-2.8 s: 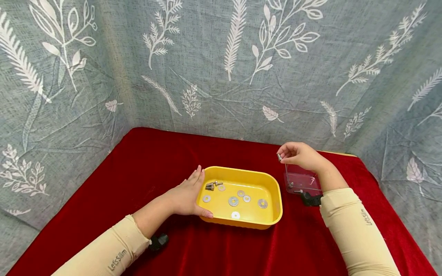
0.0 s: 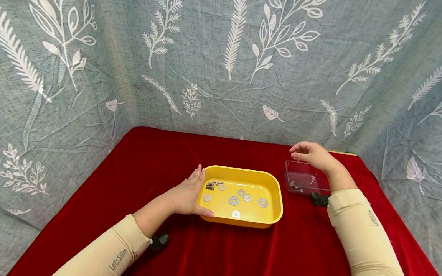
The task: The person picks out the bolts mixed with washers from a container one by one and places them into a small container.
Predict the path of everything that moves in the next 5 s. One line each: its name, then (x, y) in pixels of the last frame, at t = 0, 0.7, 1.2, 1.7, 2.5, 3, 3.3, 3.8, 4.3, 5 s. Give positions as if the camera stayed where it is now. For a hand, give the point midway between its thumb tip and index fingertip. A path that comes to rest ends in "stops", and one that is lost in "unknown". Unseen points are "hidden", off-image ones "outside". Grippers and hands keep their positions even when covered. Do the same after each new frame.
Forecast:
right hand: (280, 154) (251, 156) (229, 164) (216, 174) (214, 182) (215, 185) (215, 187) (214, 188) (209, 185) (209, 187)

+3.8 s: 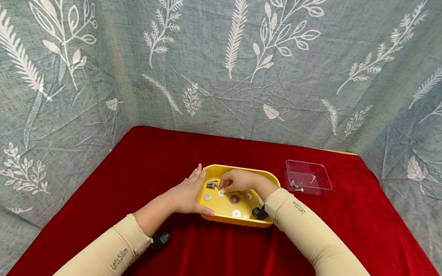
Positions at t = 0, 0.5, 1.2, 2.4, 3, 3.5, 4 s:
silver bolt: (218, 186) (217, 186) (218, 187) (218, 181) (219, 173) (233, 162) (248, 155)
right hand: (214, 187) (210, 185) (209, 186) (210, 182) (211, 172) (224, 163) (239, 157)

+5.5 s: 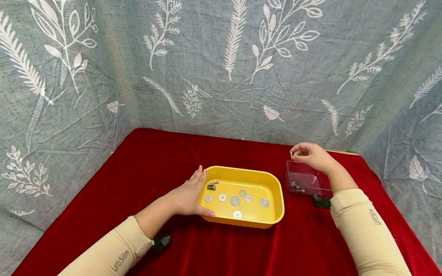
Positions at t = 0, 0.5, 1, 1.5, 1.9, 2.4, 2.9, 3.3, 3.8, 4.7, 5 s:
silver bolt: (291, 154) (300, 159) (305, 163) (306, 164) (297, 182) (297, 182) (297, 182) (297, 182) hidden hidden hidden
right hand: (281, 155) (289, 159) (294, 163) (295, 165) (295, 166) (290, 162) (278, 157) (263, 156) (242, 159) (218, 170) (211, 178)

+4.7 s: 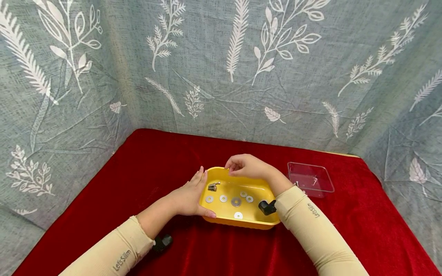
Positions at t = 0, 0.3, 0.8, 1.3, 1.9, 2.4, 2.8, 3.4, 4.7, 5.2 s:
right hand: (219, 171) (213, 178) (209, 190) (210, 191) (207, 192) (203, 191) (204, 192) (204, 194) (204, 197) (207, 195)

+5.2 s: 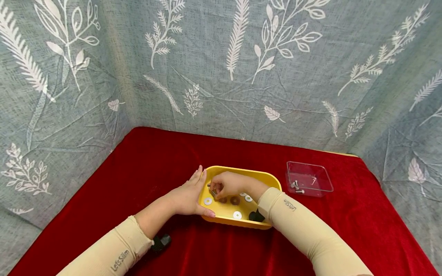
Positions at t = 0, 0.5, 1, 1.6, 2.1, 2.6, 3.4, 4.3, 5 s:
silver bolt: (214, 194) (215, 187) (225, 175) (239, 169) (261, 162) (282, 161) (304, 166) (305, 182) hidden
right hand: (206, 194) (207, 187) (215, 176) (230, 170) (251, 163) (271, 162) (292, 168) (295, 169) (272, 160)

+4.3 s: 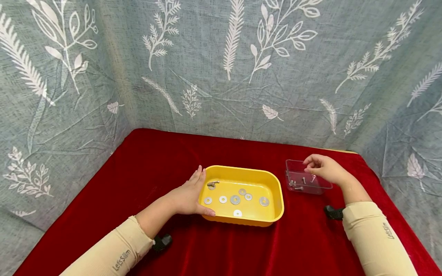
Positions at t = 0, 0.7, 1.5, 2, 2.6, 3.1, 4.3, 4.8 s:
right hand: (293, 167) (271, 159) (228, 165) (213, 173) (208, 186) (208, 186) (200, 187) (199, 186)

